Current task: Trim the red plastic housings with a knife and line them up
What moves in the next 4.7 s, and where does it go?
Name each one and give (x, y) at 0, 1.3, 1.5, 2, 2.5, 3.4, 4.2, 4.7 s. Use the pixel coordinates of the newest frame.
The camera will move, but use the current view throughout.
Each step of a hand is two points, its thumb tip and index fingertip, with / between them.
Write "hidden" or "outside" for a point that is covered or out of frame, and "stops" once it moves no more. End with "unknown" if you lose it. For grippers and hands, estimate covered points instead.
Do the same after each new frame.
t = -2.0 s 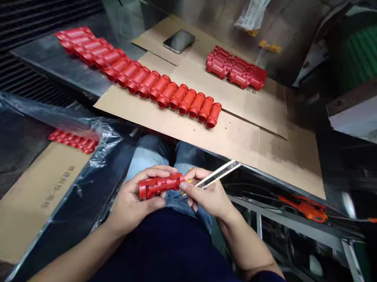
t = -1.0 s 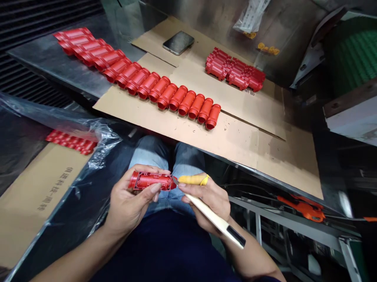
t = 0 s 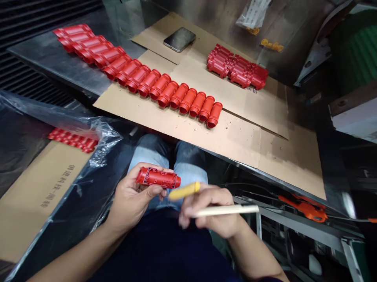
red plastic housing: (158, 179) (154, 182) (155, 181) (157, 178) (158, 178) (151, 175) (156, 179) (151, 178)
cream-handled utility knife: (221, 211) (216, 217) (218, 217) (215, 204) (209, 173) (210, 196) (201, 174) (207, 210)
left hand: (164, 184)/(160, 172) (155, 185)/(158, 174) (156, 183)/(160, 175) (157, 176)/(158, 177) (159, 177)/(159, 177) (150, 177)/(155, 168) (160, 184)/(159, 175) (160, 187)/(153, 169)
right hand: (193, 229)/(185, 219) (188, 203)/(182, 191) (185, 205)/(181, 193) (185, 193)/(181, 188) (186, 176)/(180, 172) (180, 191)/(176, 182) (184, 178)/(180, 174) (183, 194)/(176, 182)

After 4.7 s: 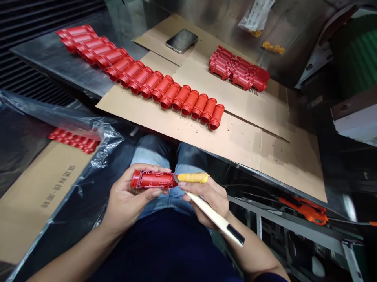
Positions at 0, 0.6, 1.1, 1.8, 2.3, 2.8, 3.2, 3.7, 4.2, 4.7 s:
red plastic housing: (153, 180) (150, 184) (151, 184) (159, 181) (165, 185) (164, 184) (164, 186) (164, 187) (163, 186) (166, 182)
cream-handled utility knife: (210, 213) (208, 217) (208, 218) (213, 221) (198, 226) (198, 225) (199, 226) (199, 227) (199, 225) (196, 247)
left hand: (163, 188)/(155, 171) (164, 187)/(153, 175) (164, 189)/(154, 174) (158, 172)/(168, 159) (166, 173)/(178, 168) (165, 172)/(175, 167) (166, 173)/(177, 168) (167, 174)/(178, 169) (165, 172)/(175, 166) (168, 172)/(173, 165)
right hand: (185, 197)/(179, 185) (183, 198)/(178, 184) (183, 198)/(177, 188) (178, 213)/(172, 202) (162, 213)/(155, 198) (168, 210)/(159, 205) (166, 217)/(157, 206) (166, 216)/(156, 206) (168, 212)/(158, 209) (163, 211)/(156, 208)

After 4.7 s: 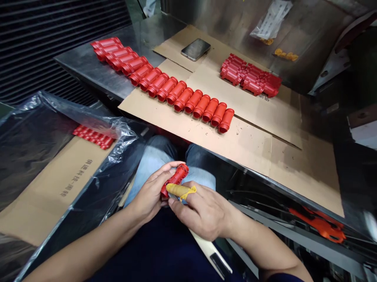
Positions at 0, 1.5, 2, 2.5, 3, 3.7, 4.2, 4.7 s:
red plastic housing: (175, 180) (175, 178) (209, 146) (236, 122) stops
red plastic housing: (230, 75) (230, 75) (230, 75) (241, 64) (192, 171) (177, 175) stops
cream-handled utility knife: (204, 243) (233, 206) (286, 220) (294, 214) (247, 184) (214, 225) (224, 222) (224, 222)
left hand: (178, 170)/(182, 165) (172, 171)/(168, 150) (252, 118)/(248, 109) (250, 71)/(250, 62) (194, 175)/(195, 167) (183, 169)/(180, 166) (178, 166)/(174, 156) (176, 168)/(175, 157)
right hand: (174, 206)/(167, 202) (207, 181)/(205, 172) (263, 193)/(264, 185) (270, 188)/(258, 187) (214, 174)/(213, 179) (190, 191)/(186, 192) (196, 208)/(192, 196) (194, 207)/(190, 196)

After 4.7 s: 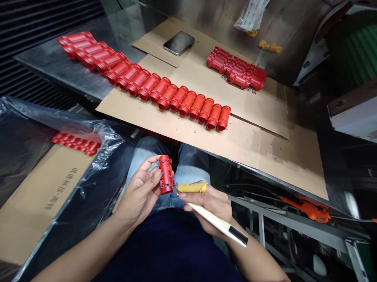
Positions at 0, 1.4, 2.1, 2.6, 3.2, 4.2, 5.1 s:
red plastic housing: (166, 175) (169, 183) (170, 185) (171, 185) (160, 173) (156, 177) (162, 174)
cream-handled utility knife: (214, 220) (213, 229) (206, 227) (207, 230) (214, 225) (216, 221) (225, 212)
left hand: (164, 170)/(163, 158) (171, 171)/(182, 166) (174, 172)/(184, 168) (174, 173)/(184, 170) (161, 171)/(150, 163) (160, 180)/(143, 172) (163, 176)/(152, 169)
right hand: (185, 207)/(179, 198) (178, 215)/(168, 207) (177, 220)/(168, 209) (174, 220)/(168, 213) (190, 205)/(184, 193) (189, 202)/(185, 191) (201, 227)/(195, 218)

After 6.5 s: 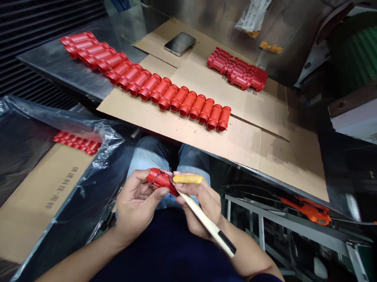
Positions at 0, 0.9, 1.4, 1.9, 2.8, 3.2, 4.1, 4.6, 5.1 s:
red plastic housing: (163, 181) (165, 182) (169, 185) (165, 183) (167, 182) (167, 183) (157, 173) (166, 185) (167, 185)
cream-handled utility knife: (204, 219) (206, 217) (213, 209) (210, 217) (213, 212) (244, 191) (214, 212) (199, 225) (200, 226)
left hand: (170, 187)/(160, 179) (171, 188)/(162, 179) (169, 188)/(161, 180) (170, 188)/(161, 179) (167, 185)/(160, 177) (163, 180)/(161, 163) (157, 163)/(164, 159) (170, 170)/(182, 170) (171, 170)/(181, 169)
right hand: (179, 200)/(175, 189) (179, 201)/(175, 190) (189, 194)/(184, 184) (183, 201)/(177, 191) (184, 195)/(181, 187) (219, 198)/(213, 198) (184, 192)/(180, 182) (167, 214)/(161, 202) (169, 213)/(162, 202)

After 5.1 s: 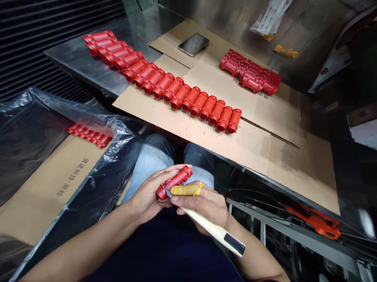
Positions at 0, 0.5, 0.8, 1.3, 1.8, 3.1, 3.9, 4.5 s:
red plastic housing: (174, 183) (174, 181) (175, 181) (166, 171) (167, 174) (170, 173) (164, 181) (167, 176)
cream-handled utility knife: (208, 226) (205, 243) (214, 242) (220, 220) (220, 219) (227, 227) (217, 229) (227, 210)
left hand: (179, 169)/(189, 168) (179, 168)/(185, 165) (180, 167)/(186, 164) (170, 173)/(166, 157) (172, 177)/(166, 164) (174, 176)/(169, 167) (176, 186)/(161, 174) (170, 179)/(167, 166)
right hand: (176, 210)/(172, 199) (175, 206)/(171, 205) (173, 249)/(173, 246) (196, 199)/(190, 188) (194, 198)/(188, 187) (200, 234)/(192, 224) (192, 198)/(189, 184) (203, 183)/(200, 176)

